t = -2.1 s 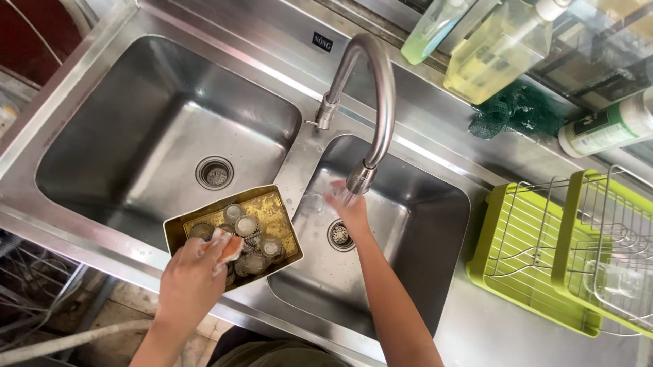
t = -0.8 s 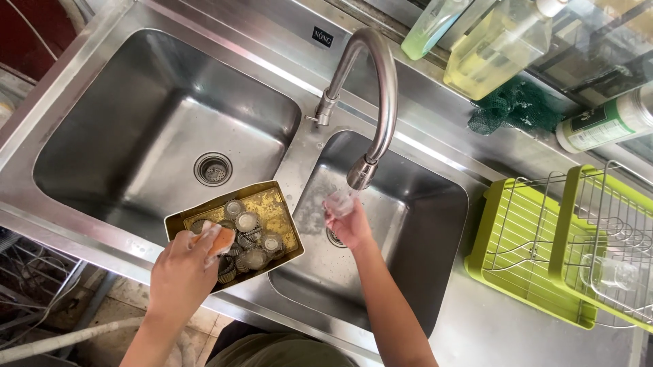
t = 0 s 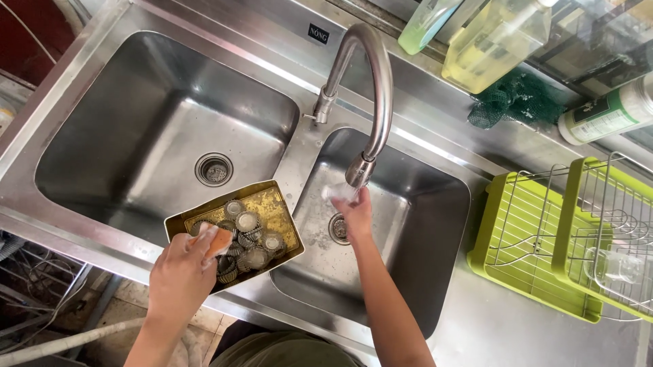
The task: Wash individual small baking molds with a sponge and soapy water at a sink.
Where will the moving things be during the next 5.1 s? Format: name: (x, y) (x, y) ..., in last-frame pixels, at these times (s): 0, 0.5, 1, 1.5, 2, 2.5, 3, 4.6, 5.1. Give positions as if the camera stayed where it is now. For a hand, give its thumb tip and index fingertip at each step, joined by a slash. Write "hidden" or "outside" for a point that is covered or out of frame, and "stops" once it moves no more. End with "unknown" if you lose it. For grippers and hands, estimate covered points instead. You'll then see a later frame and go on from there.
small clear glass cup: (340, 194) (358, 201) (349, 205) (342, 201) (344, 200) (346, 196) (351, 195) (575, 227) outside
right hand: (336, 200)/(350, 185) (350, 204)/(359, 190) (350, 196)/(336, 200) (347, 183)/(331, 192) (328, 210)/(336, 190) (351, 189)/(330, 194) (363, 191)/(333, 192) (500, 243)/(529, 223) (637, 275)/outside

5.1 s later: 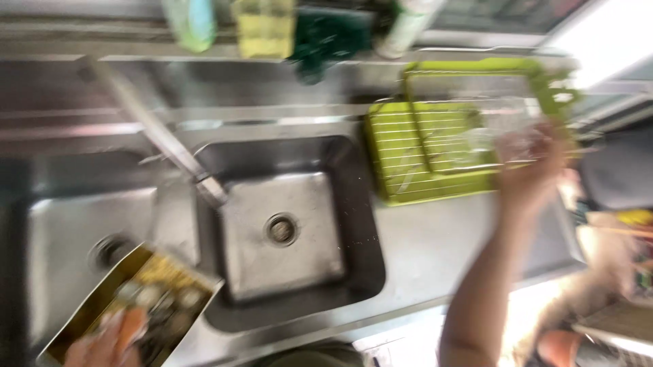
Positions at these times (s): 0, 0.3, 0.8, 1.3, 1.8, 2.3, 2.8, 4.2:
orange and pink sponge: (130, 326) (127, 296) (96, 341) (207, 242) (276, 219) (232, 215) (253, 235) (267, 255)
small clear glass cup: hidden hidden hidden (219, 237) (287, 218) (277, 227) (283, 231) (280, 235)
left hand: (109, 339)/(110, 322) (127, 315)/(111, 287) (115, 341)/(84, 333) (209, 265)/(187, 239) (280, 237)/(275, 216) (225, 218)/(233, 204) (258, 250)/(254, 217) (277, 247)/(274, 237)

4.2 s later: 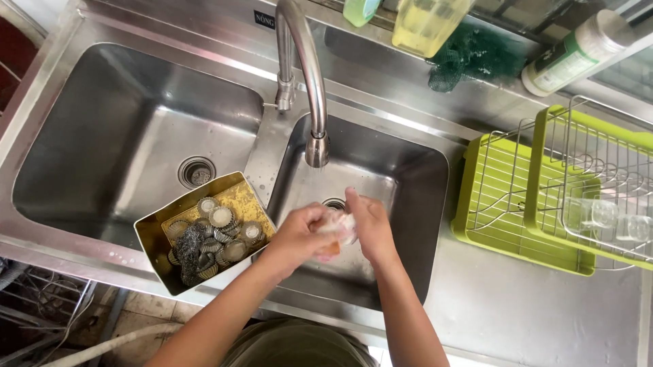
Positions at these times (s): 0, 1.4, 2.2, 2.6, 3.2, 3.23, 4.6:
orange and pink sponge: (329, 240) (338, 206) (329, 206) (320, 208) (319, 243) (319, 247) (326, 243)
left hand: (340, 236)/(340, 226) (331, 215)/(337, 209) (332, 218)/(337, 207) (323, 210)/(322, 192) (341, 215)/(348, 213) (343, 220)/(351, 217) (330, 228)/(335, 221)
right hand: (349, 194)/(347, 218) (341, 224)/(345, 227) (343, 229)/(348, 232) (358, 222)/(361, 223) (367, 214)/(361, 215) (367, 213)/(361, 214) (350, 204)/(334, 210)

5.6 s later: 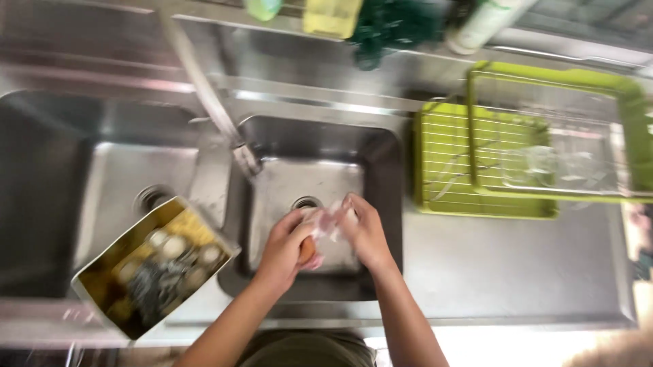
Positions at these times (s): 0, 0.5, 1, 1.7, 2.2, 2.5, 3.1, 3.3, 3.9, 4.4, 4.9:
small clear glass cup: (580, 167) (580, 167) (604, 111) hidden hidden hidden hidden hidden hidden hidden hidden
small clear glass cup: (533, 162) (533, 162) (540, 142) (182, 209) outside outside hidden hidden hidden hidden hidden
small clear glass cup: (335, 219) (574, 182) (634, 154) (327, 259) (87, 327) outside hidden hidden hidden hidden hidden
left hand: (308, 225)/(315, 225) (462, 191)/(479, 173) (514, 151)/(509, 151) (227, 236)/(192, 180) outside outside outside outside (141, 284)/(136, 240) outside outside
right hand: (348, 209)/(350, 204) (540, 161)/(568, 137) (596, 119)/(592, 106) (315, 210)/(300, 226) (46, 289)/(48, 311) outside outside (182, 235)/(190, 226) (207, 240)/(202, 232) (200, 280)/(201, 280) (200, 290)/(199, 286)

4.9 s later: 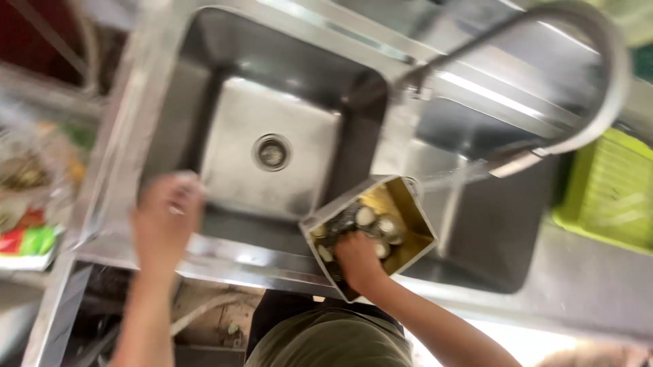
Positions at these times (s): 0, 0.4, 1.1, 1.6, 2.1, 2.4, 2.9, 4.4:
steel wool scrubber: (339, 224) (339, 224) (342, 210) (345, 201) (363, 218) (457, 201) hidden hidden
small fluted metal mold: hidden (389, 247) (439, 172) (427, 171) (436, 177) (467, 190) (460, 197) (480, 230)
left hand: (198, 187)/(194, 185) (352, 243)/(358, 221) (419, 93)/(411, 88) (356, 231)/(356, 210) (380, 233)/(373, 215) (482, 210)/(470, 196) (492, 219)/(494, 206) (383, 209)/(372, 202)
right hand: (350, 258)/(348, 253) (405, 259)/(394, 244) (436, 169)/(433, 172) (427, 167)/(422, 172) (435, 175)/(430, 179) (467, 201)/(458, 193) (460, 199)/(455, 198) (481, 237)/(475, 236)

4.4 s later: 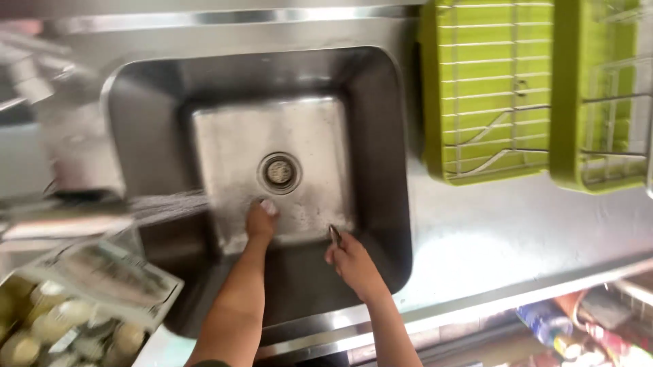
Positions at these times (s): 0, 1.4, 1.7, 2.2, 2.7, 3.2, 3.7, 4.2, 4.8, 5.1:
orange and pink sponge: (268, 208) (276, 215) (276, 216) (274, 217) (208, 279) (91, 329) (9, 366) (35, 346) (57, 330) (59, 329)
small fluted metal mold: (334, 236) (290, 223) (286, 228) (288, 221) (240, 211) (213, 201) (200, 187) (197, 213) (528, 182) hidden
left hand: (276, 209)/(263, 205) (262, 232)/(272, 227) (267, 223)/(268, 222) (262, 234)/(267, 226) (176, 331)/(175, 308) outside/(63, 365) outside outside outside outside
right hand: (334, 246)/(330, 245) (289, 230)/(285, 234) (285, 234)/(283, 247) (293, 230)/(291, 233) (238, 215)/(228, 213) (202, 198)/(204, 198) (186, 175)/(193, 183) (195, 208)/(194, 217) (520, 182)/(517, 182) (232, 297)/(211, 277)

